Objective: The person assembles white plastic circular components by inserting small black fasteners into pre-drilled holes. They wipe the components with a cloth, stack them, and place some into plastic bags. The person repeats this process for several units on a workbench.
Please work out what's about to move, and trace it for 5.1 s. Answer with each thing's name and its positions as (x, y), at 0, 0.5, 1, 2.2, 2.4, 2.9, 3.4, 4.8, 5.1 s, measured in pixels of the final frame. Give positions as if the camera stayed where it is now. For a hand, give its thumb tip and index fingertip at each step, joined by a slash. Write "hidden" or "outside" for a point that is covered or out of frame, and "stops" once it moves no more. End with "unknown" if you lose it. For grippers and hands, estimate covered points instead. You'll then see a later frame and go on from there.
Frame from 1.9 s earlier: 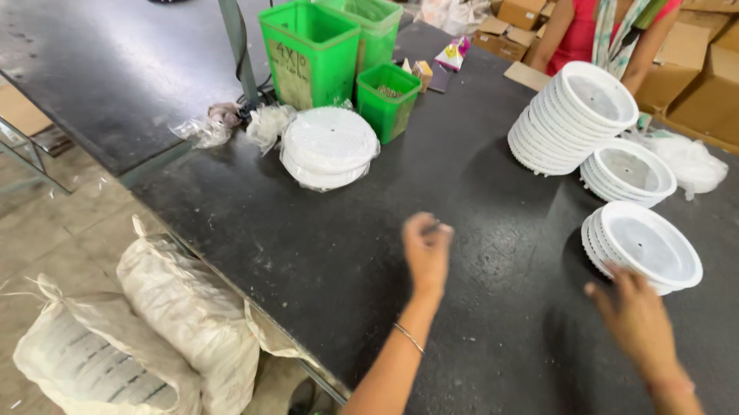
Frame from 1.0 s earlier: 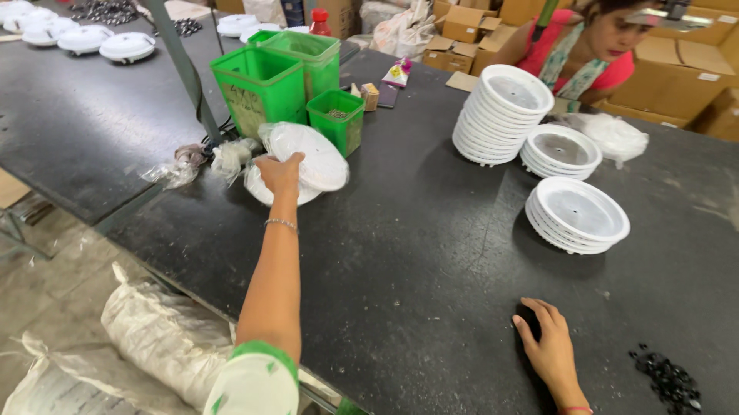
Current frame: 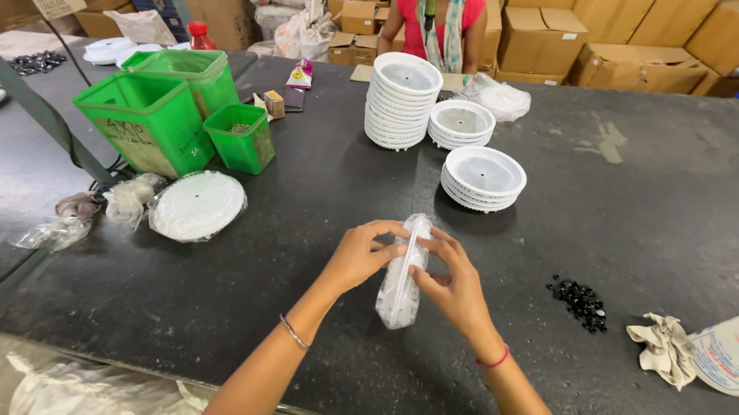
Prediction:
white ribbed plastic disc: (408, 274) (417, 281) (420, 274) (437, 310) (441, 309) (422, 326) (419, 310) (448, 288) (437, 283)
clear plastic bag: (403, 273) (407, 280) (409, 274) (451, 313) (458, 314) (435, 325) (351, 351) hidden hidden
left hand: (403, 251)/(407, 236) (395, 243)/(393, 239) (401, 263)/(397, 240) (488, 316)/(484, 307) (424, 263)/(417, 254) (374, 267)/(381, 267) (350, 329)/(344, 295) (221, 364)/(215, 360) (192, 343)/(182, 341)
right hand: (414, 269)/(419, 242) (444, 267)/(442, 262) (421, 275)/(432, 241) (486, 314)/(485, 295) (472, 313)/(479, 304) (457, 335)/(473, 293) (453, 299)/(464, 281) (483, 284)/(492, 280) (470, 276)/(475, 271)

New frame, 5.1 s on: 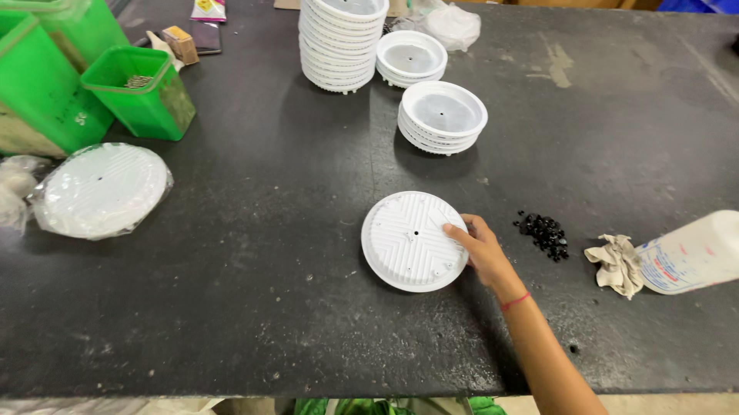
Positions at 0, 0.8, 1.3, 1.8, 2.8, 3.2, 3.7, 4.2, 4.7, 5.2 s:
white ribbed plastic disc: (415, 239) (395, 240) (397, 237) (398, 240) (405, 248) stops
pile of small black fasteners: (543, 234) (539, 230) (521, 219) (508, 221) (512, 215) stops
small black fastener: hidden hidden hidden hidden (485, 251) (465, 233) (405, 237) stops
left hand: (150, 349)/(138, 349) (364, 199)/(358, 191) (372, 199)/(369, 191) (377, 205)/(373, 194) (373, 205)/(368, 191) (376, 204)/(373, 193) (373, 200)/(369, 189) (368, 198)/(365, 188) (360, 196)/(356, 185) (362, 196)/(358, 186)
right hand: (447, 227)/(450, 220) (549, 232)/(562, 220) (476, 234)/(503, 205) (525, 227)/(526, 216) (493, 253)/(495, 245) (466, 240)/(468, 230) (411, 241)/(407, 232) (417, 230)/(408, 213) (416, 245)/(386, 196) (417, 241)/(385, 191)

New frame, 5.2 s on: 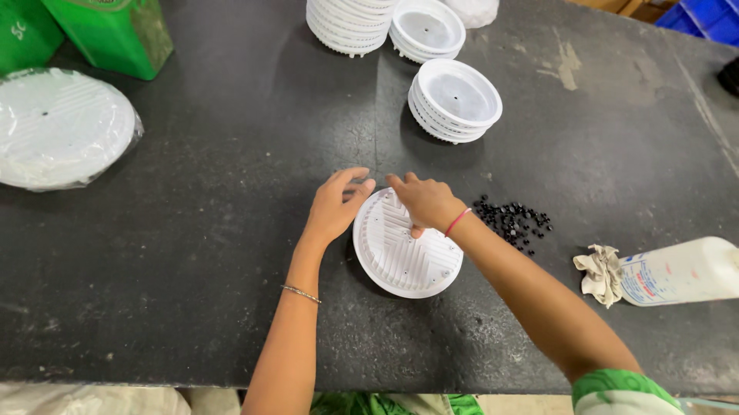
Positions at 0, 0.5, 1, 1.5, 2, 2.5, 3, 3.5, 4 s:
white ribbed plastic disc: (409, 242) (409, 245) (463, 263) (369, 167) stops
small black fastener: (414, 236) (414, 237) (464, 255) (367, 167) stops
left hand: (371, 184)/(365, 171) (369, 185)/(367, 184) (343, 166)/(350, 168) (290, 149)/(337, 143) (300, 146)/(332, 135) (306, 151)/(335, 141) stops
right hand: (419, 236)/(390, 178) (480, 259)/(477, 244) (507, 284)/(496, 273) (413, 212)/(402, 202) (420, 206)/(419, 176) (424, 208)/(416, 178) stops

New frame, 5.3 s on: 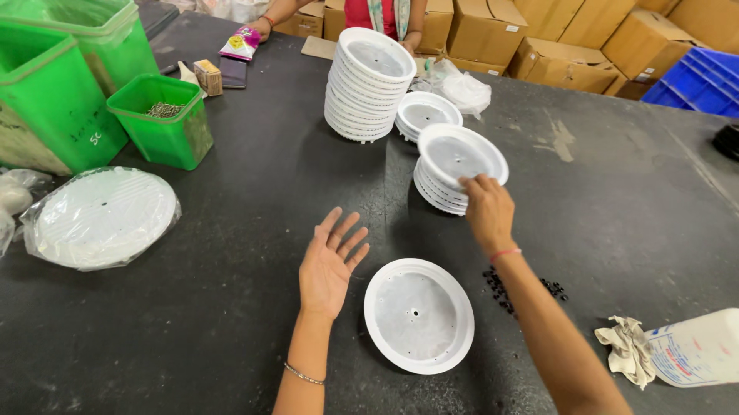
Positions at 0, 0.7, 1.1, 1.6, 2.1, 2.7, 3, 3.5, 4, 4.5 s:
white ribbed plastic disc: (418, 315) (418, 315) (418, 315) (418, 317) (427, 296) (427, 297) (430, 296) (434, 296) (432, 309) (410, 292)
left hand: (317, 229)/(341, 209) (296, 228)/(332, 210) (304, 233)/(339, 217) (366, 256)/(366, 281) (376, 252)/(390, 260) (376, 263)/(390, 257) (378, 269)/(390, 256) (388, 271)/(395, 254) (386, 284)/(392, 270) (364, 258)/(368, 253)
right hand: (468, 192)/(460, 183) (469, 196)/(459, 183) (455, 212)/(456, 189) (482, 315)/(469, 318) (483, 323)/(475, 302) (484, 322)/(476, 302) (486, 322)/(479, 300) (490, 321)/(483, 299) (494, 322)/(475, 308) (469, 320)/(461, 326)

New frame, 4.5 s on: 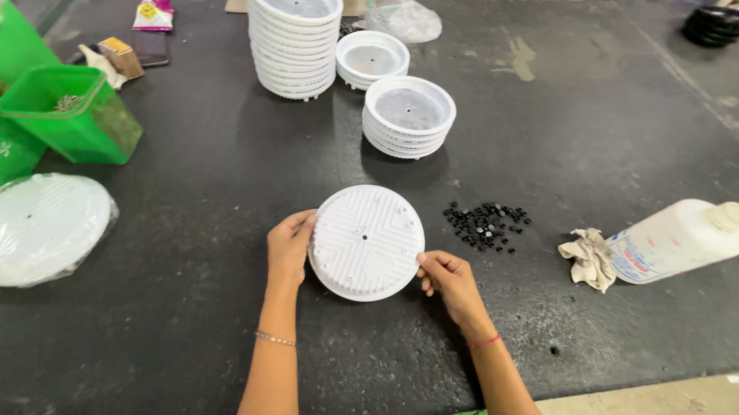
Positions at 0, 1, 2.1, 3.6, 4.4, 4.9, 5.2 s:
small black fastener: hidden hidden (456, 241) (355, 241) (364, 241) stops
left hand: (313, 218)/(318, 213) (317, 222)/(320, 213) (323, 214)/(325, 192) (315, 217)/(315, 213) (317, 216)/(316, 206) (326, 223)/(319, 202) (325, 224)/(315, 198)
right hand: (424, 258)/(418, 265) (425, 266)/(417, 276) (458, 242)/(460, 238) (361, 246)/(356, 236) (373, 232)/(372, 202) (371, 248)/(357, 180) (370, 250)/(352, 183)

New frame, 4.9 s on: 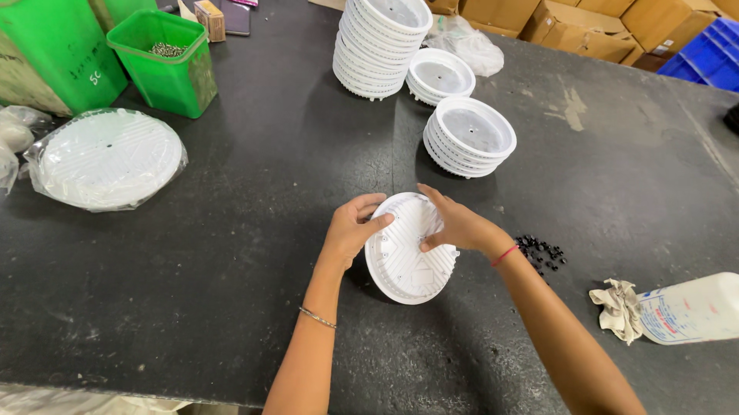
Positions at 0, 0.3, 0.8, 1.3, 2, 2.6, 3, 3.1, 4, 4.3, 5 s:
white ribbed plastic disc: (412, 248) (409, 247) (409, 230) (485, 111) (481, 121) stops
plastic-wrapped pack of white discs: (109, 158) (109, 158) (109, 158) (109, 158) (109, 158) (130, 152) (135, 156) (137, 157) (388, 257) (377, 254) (365, 249)
left hand: (392, 218)/(384, 197) (389, 219)/(380, 193) (366, 204)/(352, 163) (333, 180)/(327, 161) (350, 183)/(339, 165) (142, 133)/(75, 130) (149, 118)/(61, 107) (160, 124)/(78, 111) (340, 228)/(324, 221) (318, 239)/(313, 246) (357, 235)/(338, 215)
right hand: (424, 252)/(421, 185) (420, 254)/(416, 187) (458, 231)/(447, 216) (482, 138)/(473, 127) (480, 147)/(469, 135) (451, 222)/(449, 211) (452, 225)/(446, 222) (449, 227)/(440, 222) (458, 240)/(444, 241) (447, 253)/(440, 248) (440, 247)/(423, 247)

